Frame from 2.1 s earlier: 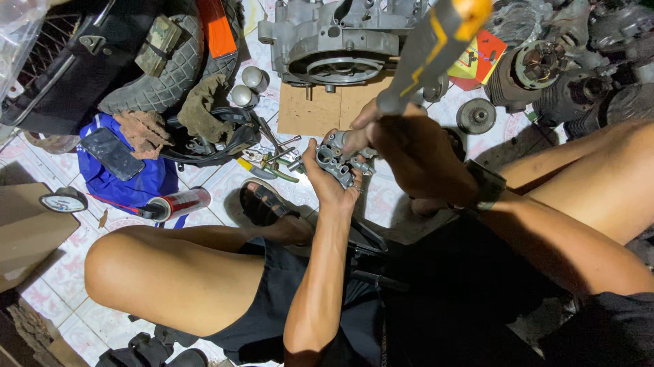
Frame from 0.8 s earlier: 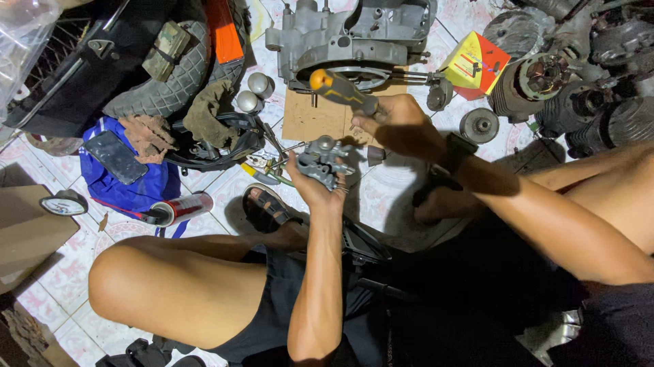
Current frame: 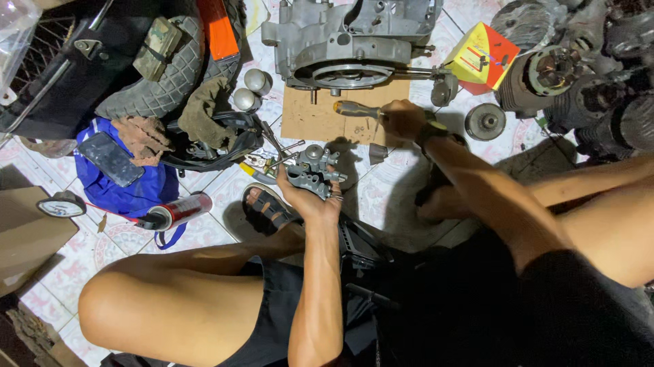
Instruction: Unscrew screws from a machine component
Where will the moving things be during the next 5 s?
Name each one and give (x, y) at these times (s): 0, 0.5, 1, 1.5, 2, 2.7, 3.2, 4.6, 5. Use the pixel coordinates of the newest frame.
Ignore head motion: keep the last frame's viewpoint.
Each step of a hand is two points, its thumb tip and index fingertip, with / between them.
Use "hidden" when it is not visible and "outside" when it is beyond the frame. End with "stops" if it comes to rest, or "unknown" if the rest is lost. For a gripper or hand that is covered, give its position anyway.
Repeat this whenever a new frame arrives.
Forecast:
grey and yellow screwdriver: (364, 110) (419, 66) (507, 122) (522, 121) (483, 140) (454, 148) (442, 146) (422, 144) (407, 137)
small metal carburetor body: (314, 170) (325, 173) (342, 178) (354, 180) (354, 179) (352, 177) (353, 179) (358, 183) (359, 185)
left hand: (282, 163)/(302, 163) (289, 159)/(314, 147) (301, 160)/(337, 152) (320, 158)/(352, 150) (322, 160)/(350, 151) (323, 159)/(349, 150) (324, 158)/(350, 152) (332, 159)/(359, 155) (333, 157)/(362, 149)
right hand: (381, 121)/(386, 120) (407, 106)/(395, 95) (457, 156)/(442, 112) (459, 148)/(455, 103) (422, 162)/(424, 140) (393, 167)/(399, 147) (382, 178)/(385, 148) (368, 176)/(376, 169) (381, 169)/(390, 173)

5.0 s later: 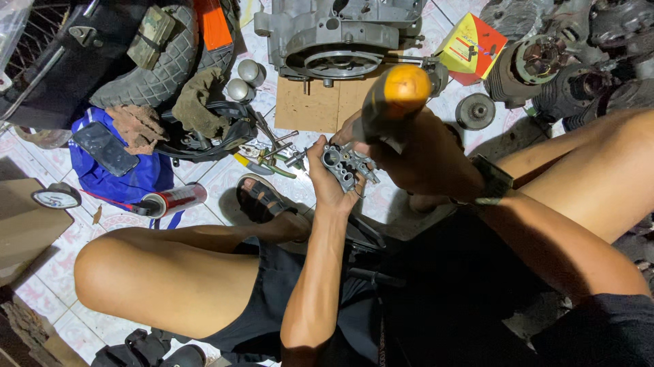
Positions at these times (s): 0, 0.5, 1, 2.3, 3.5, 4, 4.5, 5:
grey and yellow screwdriver: (388, 107) (380, 122) (392, 97) (430, 53) (443, 46) (459, 42) (456, 41) (463, 40)
left hand: (321, 136)/(350, 129) (323, 143)/(343, 140) (324, 139)/(346, 136) (319, 136)/(346, 131) (330, 151)/(366, 125) stops
right hand: (364, 140)/(373, 144) (359, 149)/(381, 144) (358, 138)/(366, 146) (390, 87)/(402, 82) (407, 67)/(418, 65) (425, 54)/(435, 57) (421, 57)/(435, 53) (429, 52)/(441, 52)

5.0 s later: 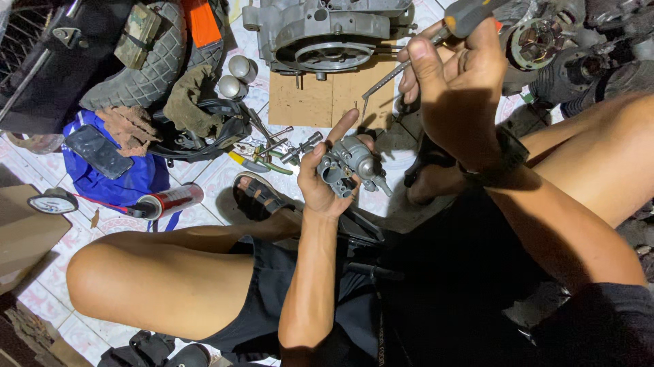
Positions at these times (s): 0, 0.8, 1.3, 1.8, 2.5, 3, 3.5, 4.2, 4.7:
grey and yellow screwdriver: (452, 26) (445, 29) (450, 29) (454, 30) (441, 36) (436, 40) (429, 46) (443, 57) (423, 64)
left hand: (320, 145)/(359, 114) (321, 141)/(348, 103) (319, 141)/(354, 108) (317, 139)/(350, 106) (317, 144)/(350, 131) (352, 144)/(354, 136) (349, 138)/(350, 134) (319, 129)/(344, 115) (318, 129)/(344, 129)
right hand: (417, 41)/(429, 40) (411, 43)/(424, 43) (416, 38)/(429, 42) (420, 40)/(431, 39) (414, 34)/(436, 40) (398, 55)/(427, 39) (382, 68)/(414, 58) (394, 76)/(423, 64) (368, 100)/(388, 141)

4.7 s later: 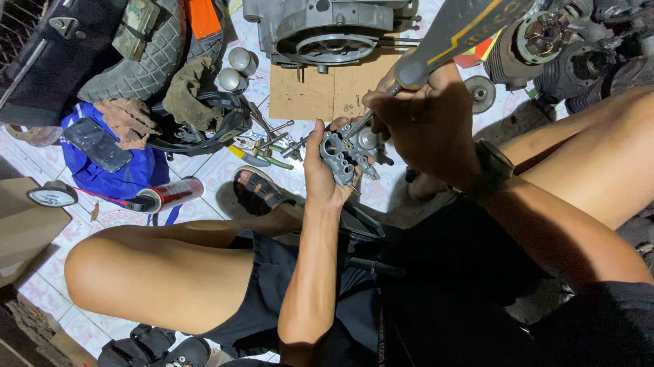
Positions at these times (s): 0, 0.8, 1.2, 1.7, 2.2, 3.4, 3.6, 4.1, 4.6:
grey and yellow screwdriver: (429, 55) (415, 58) (417, 60) (413, 64) (408, 60) (413, 73) (404, 81) (396, 81) (404, 83)
right hand: (371, 93)/(391, 135) (369, 108)/(358, 118) (374, 108)/(361, 117) (355, 121)/(362, 114) (365, 120)/(349, 118) (356, 129)/(342, 121) (350, 132)/(358, 130) (363, 128)/(349, 122) (350, 132)/(354, 121)

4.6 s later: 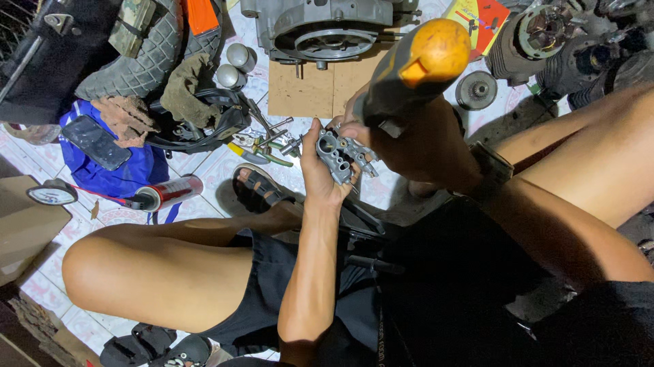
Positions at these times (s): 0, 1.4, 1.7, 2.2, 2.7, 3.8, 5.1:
grey and yellow screwdriver: (403, 77) (391, 73) (396, 75) (361, 51) (305, 119) (304, 118) (353, 73)
small metal carburetor body: (342, 151) (342, 150) (342, 151) (345, 148) (336, 154) (336, 153) (283, 141)
left hand: (316, 121)/(339, 125) (314, 121)/(333, 123) (318, 121)/(348, 117) (316, 120)/(339, 120) (313, 116)/(334, 128) (318, 112)/(334, 124) (252, 130)/(272, 122)
right hand: (348, 128)/(352, 117) (348, 128)/(341, 112) (356, 120)/(352, 124) (372, 104)/(366, 96) (338, 141)/(351, 129) (340, 139)/(350, 126) (355, 91)/(360, 92)

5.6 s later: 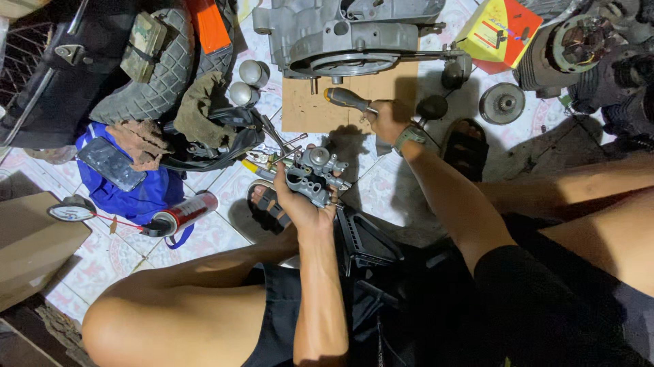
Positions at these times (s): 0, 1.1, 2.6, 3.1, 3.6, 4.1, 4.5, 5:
grey and yellow screwdriver: (356, 102) (352, 94) (415, 164) (421, 171) (443, 197) (448, 183) (458, 173) (457, 184)
small metal carburetor body: (314, 176) (319, 179) (350, 197) (348, 195) (350, 192) (353, 191) (354, 190) (361, 195)
left hand: (283, 164)/(302, 155) (286, 166)/(308, 158) (319, 172)/(346, 163) (321, 169)/(344, 163) (321, 169)/(342, 165) (324, 168)/(346, 164) (325, 168)/(347, 160) (338, 168)/(357, 162)
right hand: (366, 114)/(371, 118) (371, 108)/(373, 104) (361, 201)/(392, 216) (362, 201)/(389, 215) (382, 226)/(379, 195) (369, 199)/(376, 204) (369, 190)/(374, 211) (377, 192)/(382, 214)

